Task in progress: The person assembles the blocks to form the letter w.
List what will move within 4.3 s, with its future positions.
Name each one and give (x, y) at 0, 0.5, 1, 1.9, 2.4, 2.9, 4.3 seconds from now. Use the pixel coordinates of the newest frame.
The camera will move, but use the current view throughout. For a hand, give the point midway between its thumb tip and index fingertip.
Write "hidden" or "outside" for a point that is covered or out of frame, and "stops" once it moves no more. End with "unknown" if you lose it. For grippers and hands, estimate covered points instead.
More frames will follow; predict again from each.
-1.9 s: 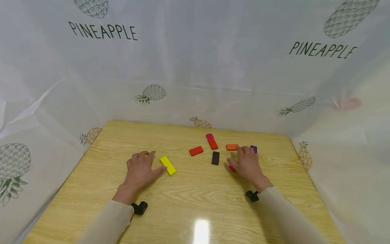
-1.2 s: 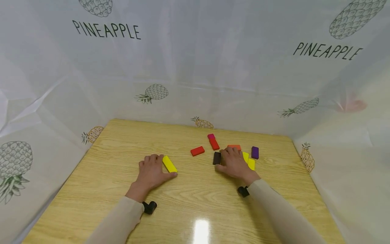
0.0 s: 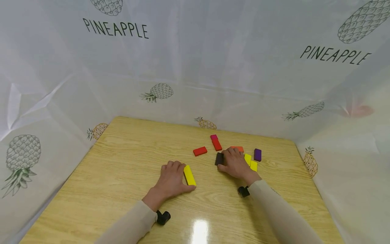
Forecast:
black rectangular block: (219, 159) (218, 159) (217, 159) (200, 151) (190, 152) (186, 155) (184, 157)

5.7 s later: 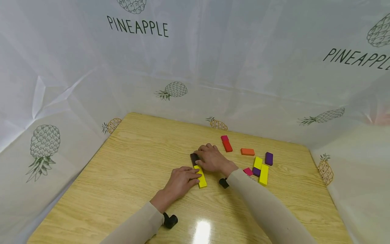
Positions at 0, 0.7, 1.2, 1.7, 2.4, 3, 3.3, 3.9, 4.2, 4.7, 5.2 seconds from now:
small pink square block: (247, 171) (247, 171) (247, 171) (247, 171) (247, 171) (249, 172) (248, 172) (244, 174) (238, 175) (226, 181) (214, 188)
right hand: (195, 159) (203, 156) (212, 159) (228, 160) (252, 173) (253, 174) (252, 175) (249, 177) (242, 179) (230, 185) (217, 192)

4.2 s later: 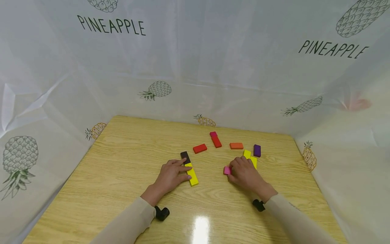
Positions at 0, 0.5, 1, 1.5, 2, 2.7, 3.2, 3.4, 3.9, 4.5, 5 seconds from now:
small pink square block: (227, 170) (216, 176) (204, 185) (202, 187) stops
right hand: (232, 173) (220, 180) (207, 189) (205, 190) (205, 190) (205, 191) (204, 189) (205, 182) (205, 158) (200, 150) (200, 150)

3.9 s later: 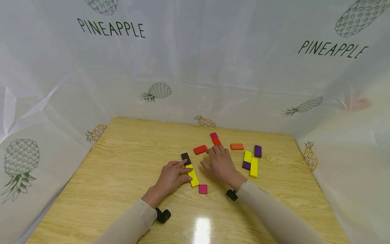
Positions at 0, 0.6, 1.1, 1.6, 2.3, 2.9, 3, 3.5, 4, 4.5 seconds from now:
red rectangular block: (200, 150) (199, 150) (198, 150) (202, 153) (203, 152) (205, 155) (205, 155) (208, 162) (209, 170) (210, 176)
right hand: (206, 159) (201, 151) (200, 151) (203, 153) (206, 153) (208, 156) (209, 157) (211, 166) (212, 173) (213, 179)

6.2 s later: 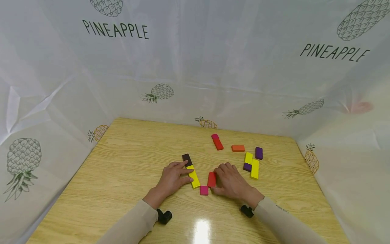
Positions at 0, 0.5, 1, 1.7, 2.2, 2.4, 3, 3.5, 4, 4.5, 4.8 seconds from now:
right hand: (214, 183) (214, 183) (215, 183) (215, 183) (214, 183) (213, 180) (221, 167) (232, 153) (228, 149) (221, 150) (222, 152)

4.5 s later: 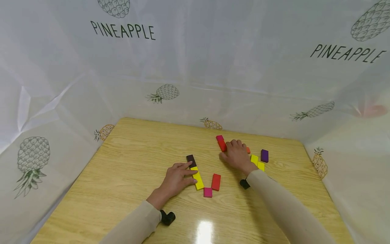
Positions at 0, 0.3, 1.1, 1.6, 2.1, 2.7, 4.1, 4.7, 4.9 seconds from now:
red rectangular block: (222, 146) (222, 147) (223, 160) (224, 160) (222, 160) (220, 164) (218, 167) stops
right hand: (226, 151) (227, 154) (226, 165) (227, 162) (224, 163) (222, 166) stops

